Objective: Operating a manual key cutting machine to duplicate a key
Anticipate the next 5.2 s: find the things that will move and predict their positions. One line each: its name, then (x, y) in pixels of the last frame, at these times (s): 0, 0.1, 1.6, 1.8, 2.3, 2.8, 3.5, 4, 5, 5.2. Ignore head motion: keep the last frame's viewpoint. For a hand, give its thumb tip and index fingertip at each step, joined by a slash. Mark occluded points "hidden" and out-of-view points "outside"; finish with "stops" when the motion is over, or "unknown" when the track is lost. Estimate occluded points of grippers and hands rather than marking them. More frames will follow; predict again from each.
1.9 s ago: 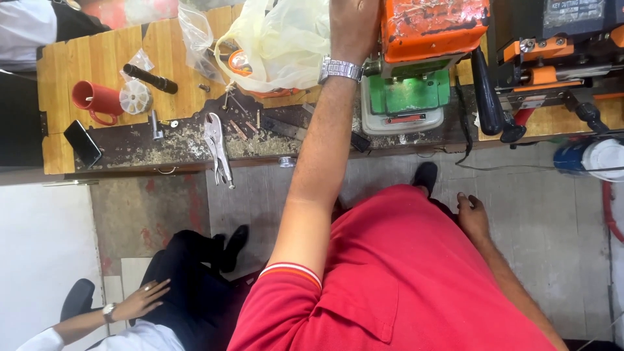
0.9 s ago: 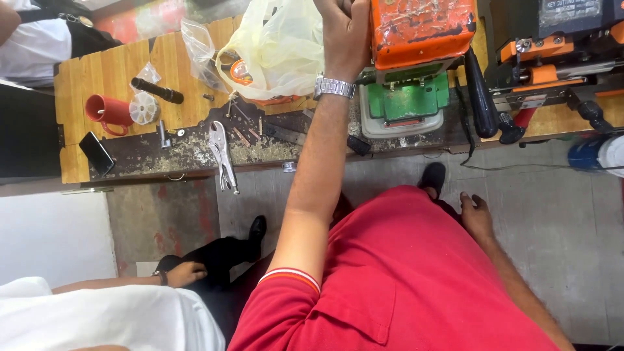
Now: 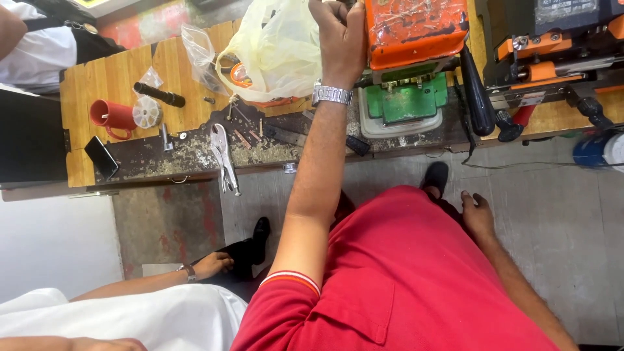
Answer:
orange key cutting machine head: (416, 28) (417, 29) (413, 17) (412, 15) (413, 7) outside outside outside outside outside
left hand: (354, 8)/(343, 15) (354, 11)/(343, 15) outside outside outside outside outside stops
right hand: (464, 192)/(474, 196) (464, 192)/(474, 196) (466, 195)/(477, 199) (465, 196)/(476, 200) (463, 195)/(476, 200) (464, 196)/(476, 200) (462, 194)/(476, 199) (463, 193)/(476, 199) (407, 122)/(421, 78) (411, 150)/(427, 111)

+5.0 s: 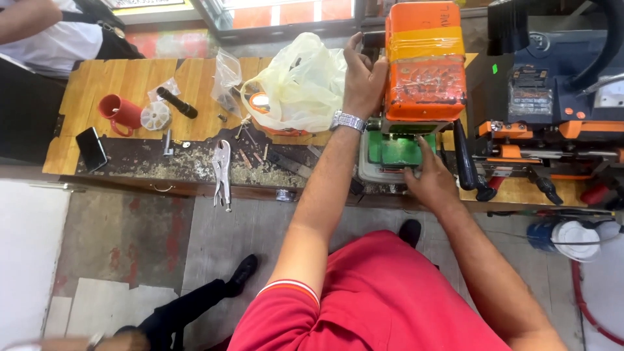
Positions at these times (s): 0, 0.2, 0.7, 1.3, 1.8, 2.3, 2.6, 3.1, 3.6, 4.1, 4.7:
right hand: (406, 171)/(422, 138) (406, 196)/(423, 165) (423, 239)/(433, 233) (422, 242)/(432, 234) (423, 242)/(430, 235) (423, 242)/(430, 236) (422, 242)/(430, 235) (423, 241)/(431, 235) (421, 239)/(430, 230) (402, 175)/(419, 141) (401, 188)/(418, 158)

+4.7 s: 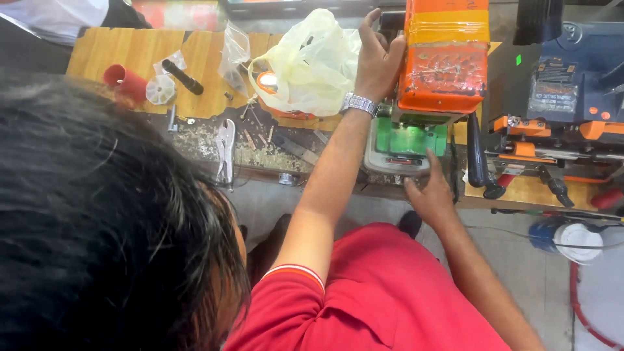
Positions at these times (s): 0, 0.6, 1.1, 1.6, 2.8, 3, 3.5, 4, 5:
left hand: (399, 37)/(379, 14) (400, 38)/(379, 16) (399, 44)/(379, 20) (398, 46)/(379, 20) (398, 51)/(379, 24) stops
right hand: (408, 180)/(428, 150) (418, 232)/(425, 218) stops

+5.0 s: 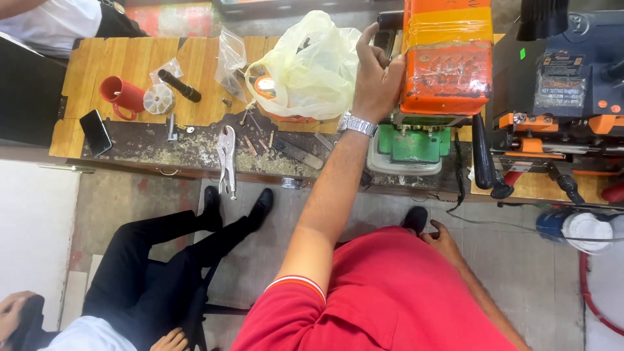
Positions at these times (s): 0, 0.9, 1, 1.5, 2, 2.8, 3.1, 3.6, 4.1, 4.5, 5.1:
left hand: (397, 58)/(377, 28) (397, 53)/(376, 25) (397, 53)/(376, 26) (398, 48)/(378, 21) (398, 47)/(378, 20) (396, 66)/(379, 35) (395, 71)/(378, 39) (395, 79)/(379, 45) (394, 83)/(379, 48) (394, 83)/(379, 48) (394, 73)/(379, 40)

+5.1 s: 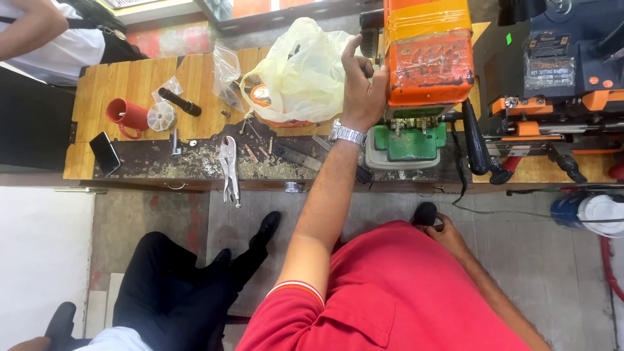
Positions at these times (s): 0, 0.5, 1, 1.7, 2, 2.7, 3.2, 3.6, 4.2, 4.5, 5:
left hand: (379, 70)/(362, 39) (378, 71)/(361, 41) (380, 64)/(361, 35) (379, 68)/(362, 38) (379, 68)/(362, 38) (377, 68)/(362, 38) (377, 57)/(359, 30) (378, 48)/(358, 24) (378, 41)/(358, 19) stops

